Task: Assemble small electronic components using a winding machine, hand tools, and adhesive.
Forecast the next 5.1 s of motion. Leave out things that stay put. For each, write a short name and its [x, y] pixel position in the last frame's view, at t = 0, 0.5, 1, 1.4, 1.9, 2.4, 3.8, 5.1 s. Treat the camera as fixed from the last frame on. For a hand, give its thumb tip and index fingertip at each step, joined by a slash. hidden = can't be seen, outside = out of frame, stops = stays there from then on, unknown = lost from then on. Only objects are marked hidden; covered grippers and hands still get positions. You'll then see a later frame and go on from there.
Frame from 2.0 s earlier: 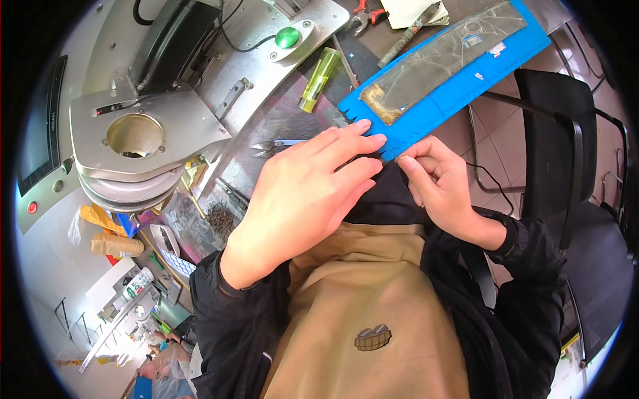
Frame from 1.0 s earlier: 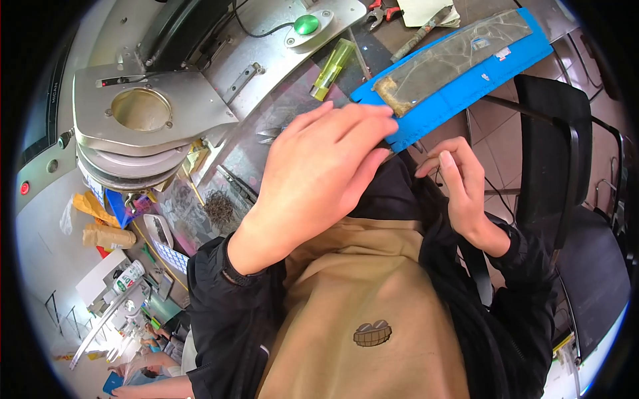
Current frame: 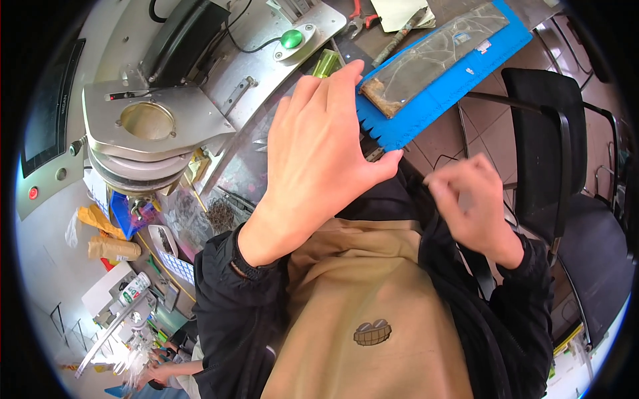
left hand: [381, 146]/[357, 67] [385, 148]/[368, 79] [380, 147]/[368, 84] [380, 152]/[365, 83] [381, 150]/[365, 81] [384, 150]/[373, 85] [252, 265]/[245, 253] [238, 237]/[231, 238]
right hand: [434, 184]/[429, 176] [408, 192]/[416, 146] [389, 219]/[396, 210] [401, 197]/[404, 177] [381, 194]/[388, 187] [362, 208]/[360, 194] [304, 271]/[286, 262] [261, 238]/[236, 231]

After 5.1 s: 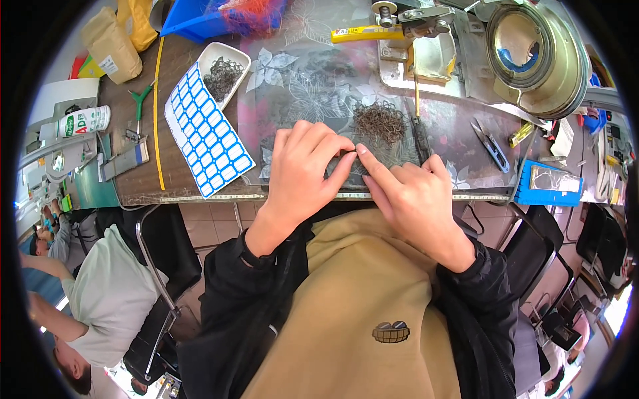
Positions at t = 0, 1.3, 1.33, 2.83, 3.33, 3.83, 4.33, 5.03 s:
small fishhook with thin line: [355, 150] [444, 144] [444, 144] [474, 160] [452, 108] [436, 113] [443, 91] [448, 35]
left hand: [350, 156]/[345, 151] [425, 140]/[434, 134] [427, 141]/[436, 134] [446, 223]/[464, 187] [458, 37]/[450, 13] [446, 9]/[442, 6] [452, 24]/[431, 43] outside/[367, 11]
right hand: [375, 179]/[363, 150] [448, 153]/[438, 155] [450, 152]/[440, 156] [478, 143]/[472, 151] [455, 112]/[452, 128] [441, 108]/[440, 125] [448, 90]/[445, 113] [457, 34]/[454, 55]

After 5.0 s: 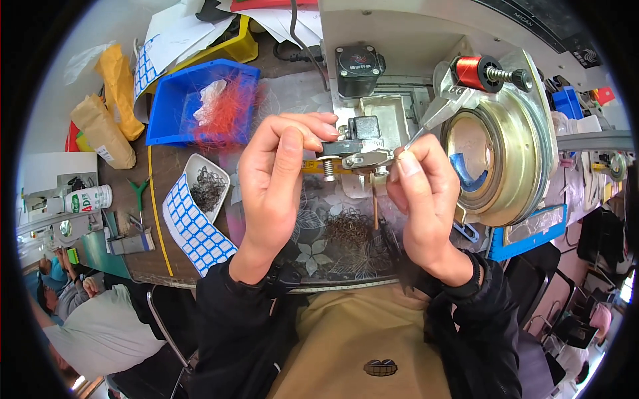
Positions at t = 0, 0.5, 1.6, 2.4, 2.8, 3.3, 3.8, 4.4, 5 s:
left hand: [290, 134]/[314, 148] [302, 123]/[328, 127] [335, 173]/[350, 133] [354, 182]/[352, 105] [327, 165]/[314, 92] [302, 143]/[314, 125] [307, 146]/[317, 141] [304, 144]/[312, 135] [438, 367]/[461, 329]
right hand: [402, 154]/[402, 174] [395, 157]/[399, 179] [394, 152]/[402, 171] [391, 150]/[393, 171] [458, 256]/[455, 252] unknown

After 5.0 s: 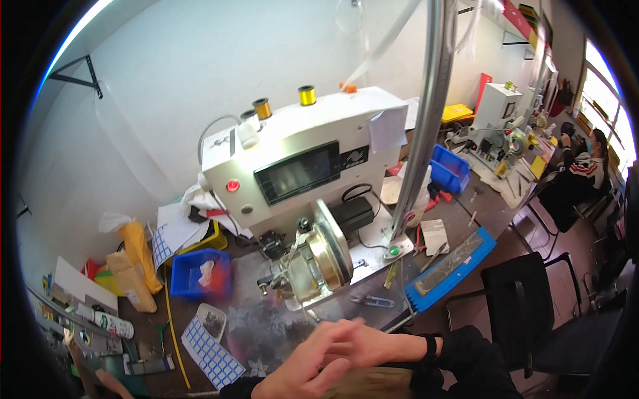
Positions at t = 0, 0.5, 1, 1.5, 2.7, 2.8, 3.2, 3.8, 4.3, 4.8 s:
left hand: [343, 357]/[349, 333] [316, 365]/[323, 365] [260, 340]/[264, 344] [281, 330]/[287, 332] [286, 285]/[286, 271] [287, 284]/[287, 269] [306, 281]/[301, 259] [307, 282]/[302, 263] [283, 285]/[288, 279] [251, 291]/[253, 285]
right hand: [336, 360]/[330, 355] [329, 359]/[331, 346] [385, 333]/[396, 327] [433, 319]/[427, 299] [347, 253]/[342, 245] [343, 255]/[338, 245] [344, 257]/[339, 242] [346, 254]/[340, 251] [351, 249]/[349, 250] [378, 233]/[394, 239]

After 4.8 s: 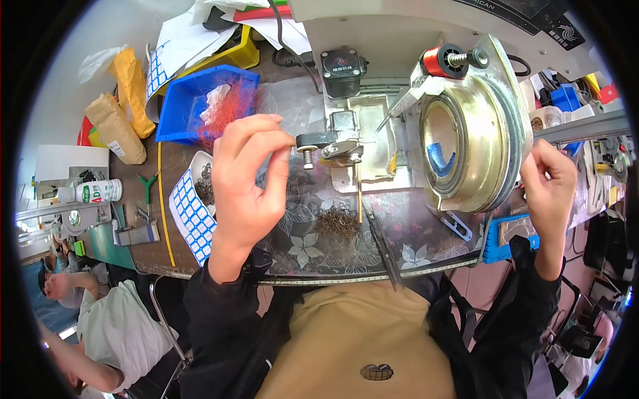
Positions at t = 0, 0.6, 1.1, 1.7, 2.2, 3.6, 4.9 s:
thin wooden glue stick: [359, 198] [359, 198] [359, 198] [359, 198] [359, 198] [359, 198] [355, 177]
left hand: [280, 149]/[286, 141] [291, 162]/[301, 149] [280, 162]/[285, 155] [289, 147]/[302, 128] [331, 136]/[359, 129] [324, 124]/[334, 109] [342, 229]/[356, 232]
right hand: [518, 146]/[531, 171] [544, 147]/[545, 175] [561, 153]/[560, 176] [542, 168]/[539, 168] [445, 253]/[467, 252] [378, 147]/[378, 168] [384, 219]/[364, 183]

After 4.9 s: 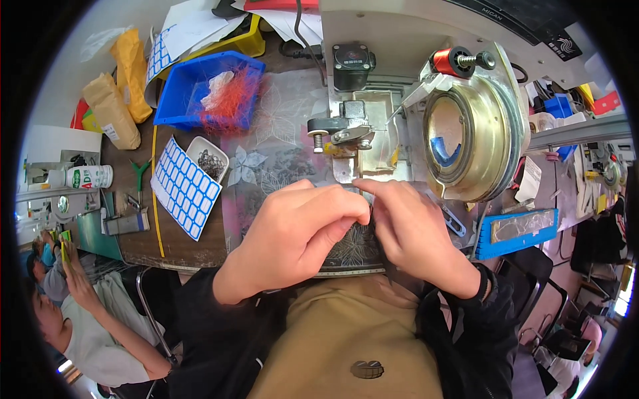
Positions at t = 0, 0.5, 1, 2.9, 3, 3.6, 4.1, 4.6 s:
thin wooden glue stick: [358, 170] [386, 183] [422, 198] [377, 186] stops
blue thread snips: [452, 220] [452, 220] [452, 220] [439, 212] stops
left hand: [346, 218]/[361, 221] [347, 221]/[357, 216] [344, 217]/[357, 211] [273, 127]/[288, 129] [292, 135]/[299, 131] [303, 148]/[308, 113] [314, 155]/[315, 119] [317, 157]/[310, 120]
right hand: [383, 213]/[367, 177] [385, 231]/[391, 222] [421, 318]/[447, 308] [439, 228]/[443, 230] [439, 226]/[443, 229] [441, 219]/[444, 223] stops

